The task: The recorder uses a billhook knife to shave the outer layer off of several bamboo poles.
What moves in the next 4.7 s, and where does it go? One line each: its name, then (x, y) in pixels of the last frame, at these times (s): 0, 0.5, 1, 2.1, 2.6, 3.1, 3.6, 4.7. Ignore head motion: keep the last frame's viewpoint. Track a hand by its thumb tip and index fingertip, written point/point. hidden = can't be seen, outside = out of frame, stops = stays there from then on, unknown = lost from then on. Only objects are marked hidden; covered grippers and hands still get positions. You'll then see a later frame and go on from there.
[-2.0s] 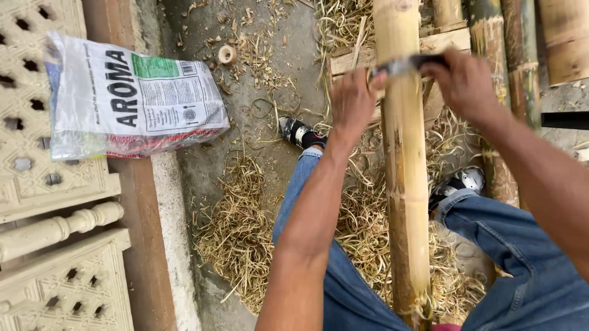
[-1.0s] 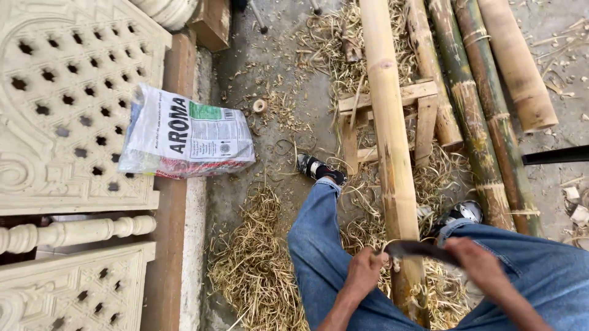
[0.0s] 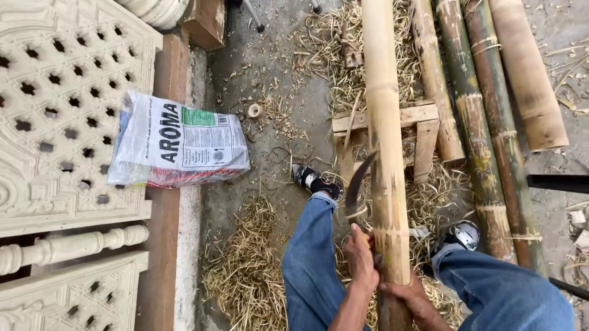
curved billhook knife: (352, 195) (317, 182) (390, 165) (398, 207) (391, 320) (390, 138) (354, 164) (313, 14)
long pale, partly shaved bamboo pole: (384, 120) (380, 119) (380, 119) (380, 119) (380, 119) (380, 119) (380, 119) (368, 122)
left hand: (354, 225)/(370, 238) (319, 210)/(329, 213) (369, 175)/(361, 183) (386, 215)/(368, 217) (380, 316)/(359, 319) (378, 147)/(363, 149) (339, 182)/(335, 186) (316, 30)/(320, 36)
right hand: (383, 286)/(389, 265) (453, 240)/(461, 238) (424, 165)/(430, 157) (416, 215)/(425, 220) (417, 328)/outside (406, 144)/(417, 143) (441, 204)/(466, 197) (358, 230)/(393, 214)

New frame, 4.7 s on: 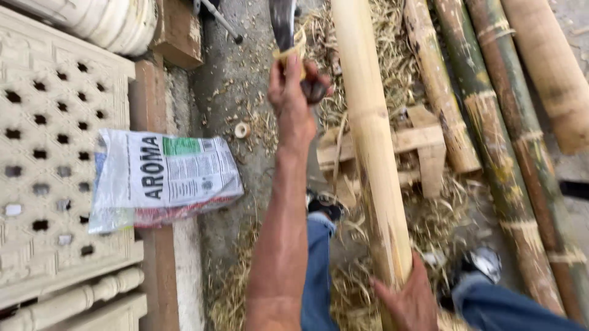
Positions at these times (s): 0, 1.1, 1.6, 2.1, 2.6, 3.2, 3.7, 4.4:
curved billhook knife: (284, 32) (401, 228) (410, 292) (398, 251) (409, 206) outside (394, 178) (408, 268)
left hand: (290, 54)/(299, 58) (383, 250)/(364, 252) (390, 311)/(371, 316) (377, 268)/(359, 274) (388, 221)/(370, 223) outside (369, 192)/(356, 198) (390, 282)/(368, 278)
right hand: (369, 277)/(410, 247) (427, 229)/(440, 230) (433, 292)/(449, 295) (426, 253)/(438, 254) (433, 212)/(447, 213) outside (418, 176)/(428, 178) (427, 274)/(451, 276)

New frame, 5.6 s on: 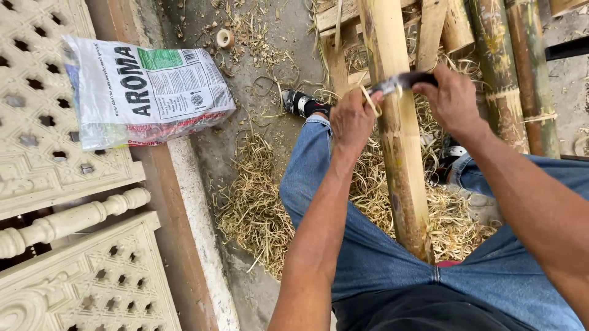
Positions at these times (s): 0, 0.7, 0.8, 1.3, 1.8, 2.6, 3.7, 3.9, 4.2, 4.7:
curved billhook knife: (394, 84) (401, 170) (396, 120) (392, 67) (411, 207) (387, 58) (379, 38) (377, 33) (396, 104) (398, 209)
left hand: (379, 95)/(363, 102) (388, 178)/(372, 180) (383, 127)/(375, 129) (376, 81)/(362, 87) (395, 211)/(378, 206) (373, 70)/(358, 76) (365, 50)/(355, 55) (365, 51)/(353, 55) (380, 114)/(367, 120) (383, 206)/(373, 202)
right hand: (418, 84)/(432, 86) (432, 176)/(444, 183) (423, 121)/(436, 127) (417, 68)/(432, 71) (434, 217)/(449, 220) (413, 55)/(426, 60) (401, 32)/(415, 36) (401, 35)/(419, 36) (419, 104)/(437, 111) (420, 221)/(432, 219)

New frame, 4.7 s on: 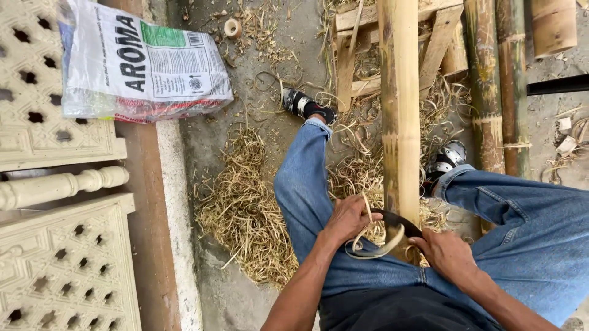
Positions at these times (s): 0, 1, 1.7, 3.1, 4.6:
curved billhook knife: (392, 219) (400, 75) (400, 234) (318, 119) (403, 91)
left hand: (378, 213)/(368, 209) (383, 83)/(365, 85) (381, 232)/(372, 232) (326, 154)/(318, 153) (390, 100)/(369, 111)
right hand: (412, 233)/(423, 232) (425, 75)/(437, 78) (427, 243)/(439, 254) (385, 185)/(420, 177) (427, 97)/(445, 104)

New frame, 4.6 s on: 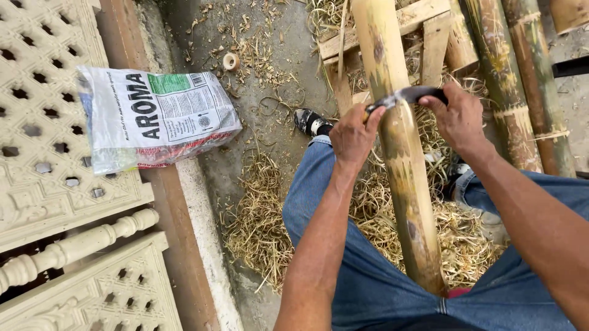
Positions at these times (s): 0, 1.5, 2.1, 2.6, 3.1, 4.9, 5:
curved billhook knife: (397, 98) (389, 48) (420, 216) (428, 141) (389, 16) (364, 19) (367, 23)
left hand: (383, 111)/(366, 122) (375, 62)/(360, 73) (414, 225)/(390, 230) (405, 151)/(382, 157) (370, 34)/(355, 50) (359, 25)/(348, 35) (359, 33)/(348, 38)
right hand: (422, 101)/(442, 104) (412, 45)/(421, 49) (455, 215)/(459, 215) (459, 77)/(454, 72) (408, 16)/(415, 10) unknown

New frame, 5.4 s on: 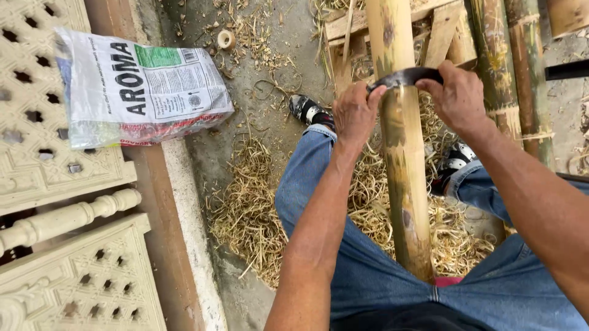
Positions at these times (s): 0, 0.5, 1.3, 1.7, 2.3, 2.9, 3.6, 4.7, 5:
curved billhook knife: (399, 78) (409, 191) outside (392, 72) (407, 198) (385, 35) (402, 134) (387, 24) (396, 90)
left hand: (384, 89)/(366, 98) (397, 200)/(378, 204) (365, 13)/(351, 29) (377, 79)/(363, 84) (391, 205)/(377, 209) (369, 49)/(356, 61) (387, 143)/(375, 150) (371, 42)/(358, 54) (381, 100)/(366, 107)
right hand: (423, 81)/(438, 84) (432, 200)/(446, 207) outside (416, 71)/(432, 74) (429, 209)/(447, 214) (409, 35)/(422, 40) (426, 139)/(447, 142) (407, 27)/(419, 21) (417, 89)/(432, 89)

